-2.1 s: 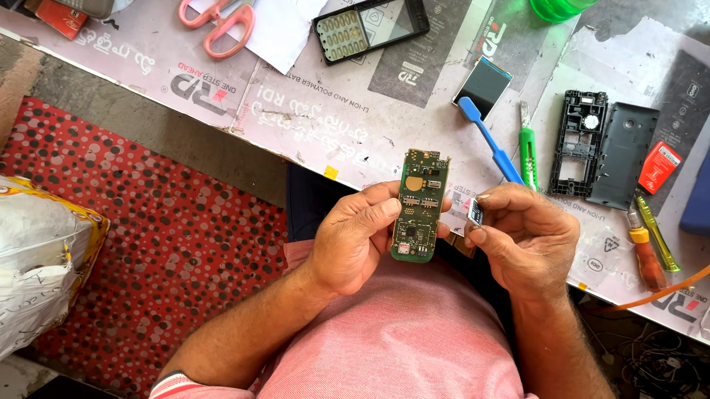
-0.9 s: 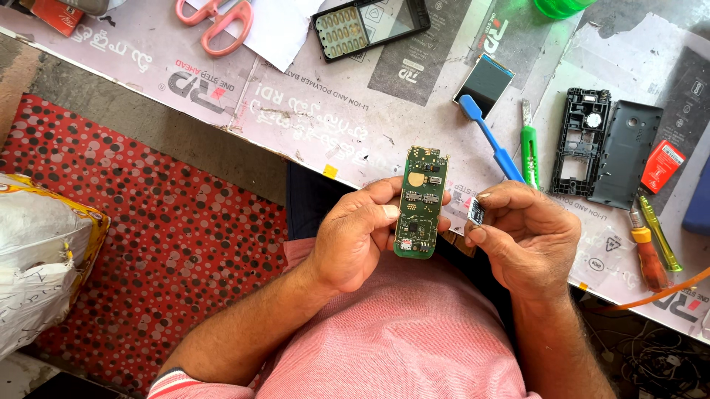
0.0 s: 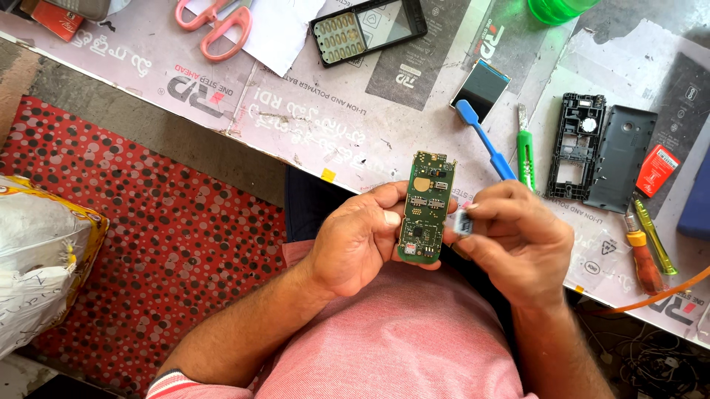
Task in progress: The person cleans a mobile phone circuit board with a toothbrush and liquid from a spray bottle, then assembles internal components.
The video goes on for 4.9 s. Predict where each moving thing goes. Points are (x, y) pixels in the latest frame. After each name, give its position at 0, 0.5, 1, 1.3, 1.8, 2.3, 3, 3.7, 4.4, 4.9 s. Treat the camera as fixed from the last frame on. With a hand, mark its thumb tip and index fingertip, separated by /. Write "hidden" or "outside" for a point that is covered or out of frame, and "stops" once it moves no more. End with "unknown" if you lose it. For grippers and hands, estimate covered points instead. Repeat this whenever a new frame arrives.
small square metal shield: (463, 223) (424, 244) (426, 240) (425, 239) (420, 241) (418, 240) (420, 235) stops
left hand: (393, 216)/(437, 189) (407, 249)/(445, 191) (402, 248)/(443, 193) (403, 246)/(440, 188) (409, 252)/(444, 193) (407, 247)/(447, 194) (414, 242)/(443, 191) (415, 239)/(436, 185) (409, 235)/(431, 183) (409, 236)/(431, 186)
right hand: (459, 238)/(472, 209) (435, 263)/(440, 236) (435, 261)/(441, 233) (430, 261)/(439, 233) (427, 261)/(435, 235) (426, 256)/(433, 233) (427, 260)/(437, 231) (452, 238)/(468, 208) (434, 253)/(434, 228) (449, 237)/(462, 209)

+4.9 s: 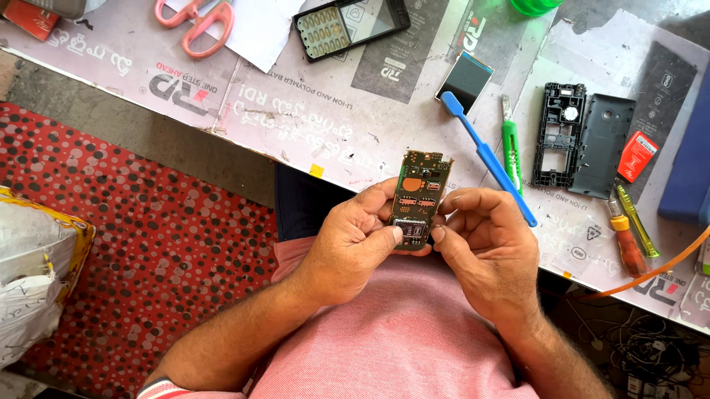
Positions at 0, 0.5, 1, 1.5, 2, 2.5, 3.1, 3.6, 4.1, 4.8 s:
green phone circuit board: (419, 199) (416, 197) (415, 197) (417, 198) (420, 199) (424, 197) (422, 196) (418, 192) (412, 190) (409, 169)
small square metal shield: (412, 229) (410, 226) (407, 226) (409, 227) (413, 228) (421, 224) (419, 225) (415, 219) (412, 217) (408, 196)
left hand: (400, 231)/(420, 182) (402, 231)/(423, 181) (400, 229)/(421, 177) (403, 228)/(425, 178) (407, 228)/(427, 181) (415, 222)/(418, 208) (412, 219)/(419, 206) (408, 217)/(416, 204) (407, 213)/(410, 205) (406, 231)/(400, 195)
right hand: (439, 232)/(452, 204) (429, 240)/(437, 210) (426, 238)/(424, 221) (428, 238)/(430, 219) (429, 229)/(446, 203) (438, 223)/(467, 198) (428, 222)/(455, 194) (427, 217)/(452, 191) (422, 213)/(442, 187) (417, 179)/(437, 158)

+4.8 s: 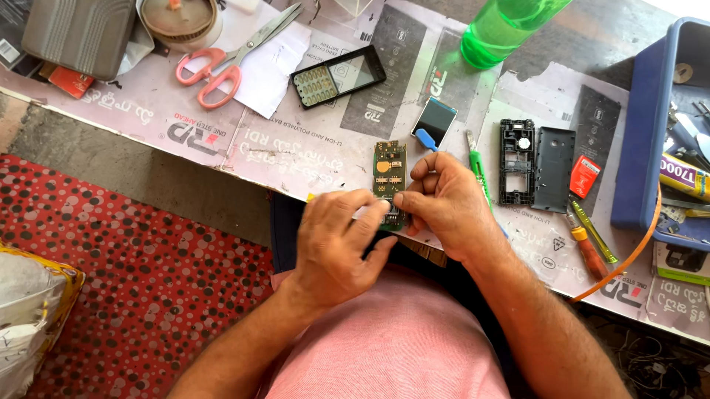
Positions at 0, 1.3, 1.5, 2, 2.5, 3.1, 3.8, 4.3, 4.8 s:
small square metal shield: (390, 208) (375, 201) stops
blue toothbrush: hidden (461, 177) (471, 178) (516, 151) (495, 184) (578, 93) (566, 81) (558, 78) (542, 79)
small phone LCD screen: (434, 122) (434, 122) (434, 122) (434, 122) (448, 117) (438, 123) stops
green spray bottle: (510, 22) (510, 22) (510, 22) (510, 22) (510, 22) (510, 22) (510, 31) (512, 41) (508, 44)
left hand: (390, 237)/(382, 203) (386, 236)/(376, 203) (392, 243)/(375, 204) (426, 137)/(455, 84) (450, 130)/(436, 85) outside outside outside outside
right hand: (398, 196)/(413, 178) (451, 182)/(459, 165) (462, 180)/(469, 170) (513, 159)/(518, 140) (485, 193)/(500, 180) (597, 54)/outside (577, 64)/(600, 7) (570, 65)/(595, 14) (545, 73)/(571, 20)

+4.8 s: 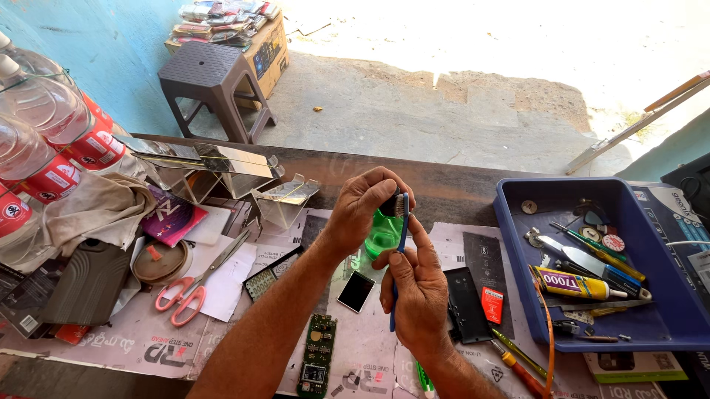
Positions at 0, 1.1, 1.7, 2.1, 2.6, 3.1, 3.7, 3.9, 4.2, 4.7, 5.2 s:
green phone circuit board: (317, 356) (317, 356) (305, 350) (296, 345) (276, 320) stops
small square metal shield: (314, 374) (314, 374) (304, 364) (298, 357) (276, 337) stops
blue toothbrush: (399, 258) (442, 317) (415, 319) (316, 324) (389, 321) (391, 345) (372, 345) (380, 350) (389, 371) (361, 334) (356, 325)
small phone LCD screen: (356, 292) (365, 271) (333, 337) (227, 355) (326, 373) (331, 363) (322, 376) (318, 378) (321, 367) (326, 349) (319, 348)
left hand: (390, 183)/(404, 194) (361, 286)/(347, 251) (308, 332)/(342, 327) (199, 357)/(242, 334) (302, 360)/(331, 360) (337, 365)/(342, 359) (336, 373)/(330, 370) (329, 370)/(320, 369) (324, 362)/(324, 350) (322, 356)/(323, 333) (326, 362)/(327, 348)
right hand: (398, 255)/(408, 217) (442, 319)/(449, 270) (386, 339)/(410, 283) (314, 375)/(318, 302) (377, 339)/(379, 292) (373, 367)/(379, 323) (355, 365)/(361, 324) (367, 364)/(368, 326) (385, 388)/(387, 349) (344, 353)/(354, 309) (338, 345)/(346, 302)

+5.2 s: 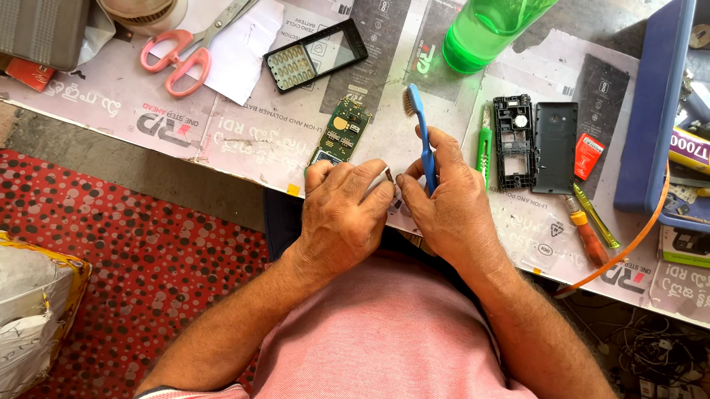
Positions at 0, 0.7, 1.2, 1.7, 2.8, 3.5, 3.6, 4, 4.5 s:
blue toothbrush: (428, 162) (422, 162) (444, 184) (433, 231) (439, 230) (457, 227) (467, 226) (484, 169) (459, 146)
left hand: (384, 198)/(389, 183) (384, 209)/(392, 187) (378, 216)/(391, 191) stops
right hand: (401, 181)/(419, 131) (399, 186)/(411, 137) (437, 199)/(447, 155) (432, 253)/(431, 212) (438, 251)/(433, 215) (456, 246)/(452, 212) (473, 240)/(467, 212) (486, 183)/(453, 177) (466, 167)/(436, 158)

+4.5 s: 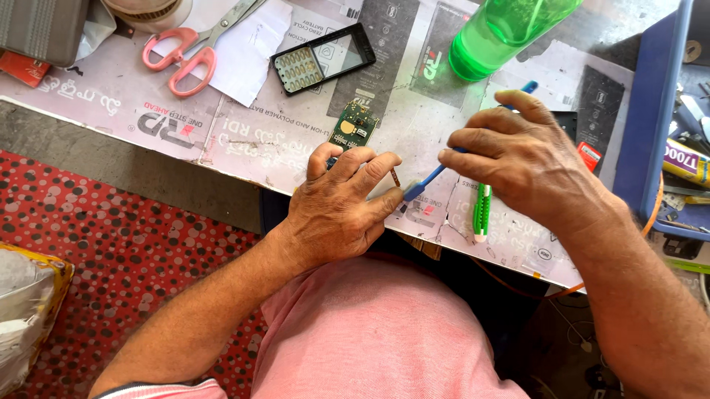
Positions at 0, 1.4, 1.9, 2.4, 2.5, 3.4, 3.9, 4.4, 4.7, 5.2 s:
blue toothbrush: (466, 146) (465, 143) (465, 143) (463, 151) (465, 145) (463, 144) (483, 173) (476, 163) (474, 155) (473, 158)
right hand: (472, 168)/(443, 158) (470, 159)/(442, 157) (468, 163)/(444, 154) (473, 156)/(443, 159) (470, 159)/(441, 160) (469, 163)/(446, 157) (492, 187)/(461, 170) (473, 171)/(456, 168) (476, 170)/(450, 168) (466, 174)/(448, 165)

